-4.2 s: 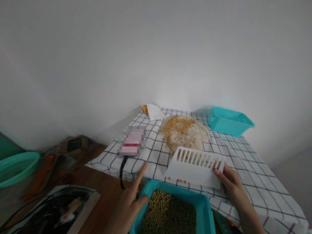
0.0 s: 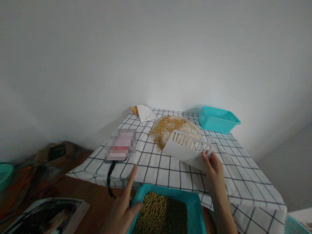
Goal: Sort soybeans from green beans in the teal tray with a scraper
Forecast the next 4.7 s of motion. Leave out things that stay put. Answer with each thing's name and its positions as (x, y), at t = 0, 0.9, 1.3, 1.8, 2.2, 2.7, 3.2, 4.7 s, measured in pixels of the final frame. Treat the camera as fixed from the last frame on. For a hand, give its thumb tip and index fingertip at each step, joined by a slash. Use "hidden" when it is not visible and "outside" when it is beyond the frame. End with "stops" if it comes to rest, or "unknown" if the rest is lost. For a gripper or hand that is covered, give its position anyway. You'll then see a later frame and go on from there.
white slotted plastic scraper: (188, 150) (193, 144) (190, 148) (185, 150) (184, 151) (182, 153) (178, 158) (189, 146)
right hand: (202, 154)/(200, 155) (208, 152)/(204, 147) (204, 153)/(201, 150) (201, 154)/(197, 150) (200, 154)/(196, 151) (198, 155)/(195, 154) (195, 157)/(191, 153) (201, 153)/(198, 150)

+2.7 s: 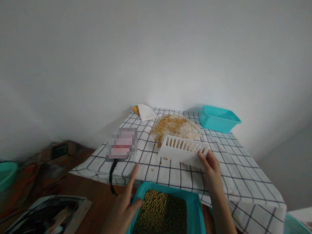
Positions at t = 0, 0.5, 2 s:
white slotted plastic scraper: (183, 151) (179, 156) (189, 144)

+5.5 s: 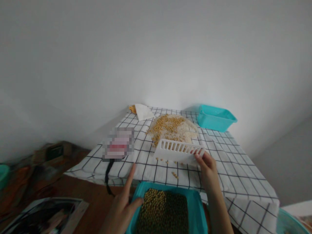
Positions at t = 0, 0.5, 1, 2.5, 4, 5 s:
white slotted plastic scraper: (179, 152) (177, 155) (184, 150) (188, 144) (181, 151) (175, 159)
right hand: (195, 154)/(190, 153) (194, 155)/(190, 153) (202, 152)/(199, 147) (201, 151)/(200, 146) (197, 154)/(194, 149) (193, 159)/(189, 154)

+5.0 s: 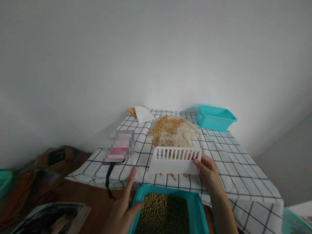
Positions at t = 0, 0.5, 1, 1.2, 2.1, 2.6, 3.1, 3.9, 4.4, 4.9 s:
white slotted plastic scraper: (175, 161) (178, 163) (184, 147) (183, 149) (186, 143) (190, 140) (183, 145) (184, 146) (180, 149) (183, 146)
right hand: (193, 160)/(189, 155) (195, 159)/(192, 154) (200, 151)/(199, 146) (199, 152)/(197, 146) (197, 154)/(198, 147) (201, 153)/(202, 146) (198, 155)/(198, 148) stops

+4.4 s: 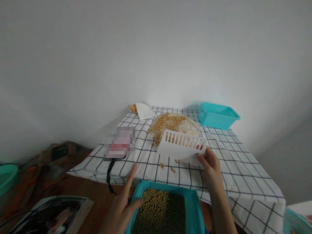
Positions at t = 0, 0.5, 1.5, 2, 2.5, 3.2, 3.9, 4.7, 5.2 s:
white slotted plastic scraper: (181, 146) (184, 144) (184, 145) (180, 148) (174, 158) (194, 139) (185, 110) (161, 109) (171, 117)
right hand: (197, 154)/(197, 147) (199, 153)/(199, 147) (198, 154)/(198, 146) (195, 155)/(195, 147) (190, 159)/(188, 150) (206, 151)/(208, 144) (192, 110)/(193, 109) (166, 99)/(166, 98) (173, 107)/(173, 105)

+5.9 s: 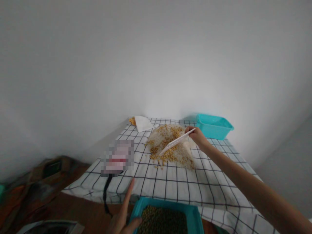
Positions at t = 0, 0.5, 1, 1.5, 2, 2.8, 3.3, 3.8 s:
white slotted plastic scraper: (176, 142) (185, 128) (194, 131) (195, 134) (171, 156) (158, 176) (207, 164) (206, 177)
teal tray with sorted beans: (165, 222) (164, 225) (164, 226) (161, 226) (154, 225) (149, 224) (152, 224) (157, 224)
left hand: (134, 209)/(129, 183) (132, 212)/(129, 183) (133, 210)/(130, 182) (132, 211)/(129, 184) (123, 216)/(120, 185) (120, 216)/(122, 185) (123, 218)/(121, 186) (128, 216)/(121, 186)
right hand: (184, 127)/(183, 124) (190, 124)/(191, 122) (204, 136)/(204, 134) (204, 143)/(202, 138) (184, 158)/(184, 155) (171, 166)/(175, 166) (220, 169)/(219, 166) (220, 181)/(221, 179)

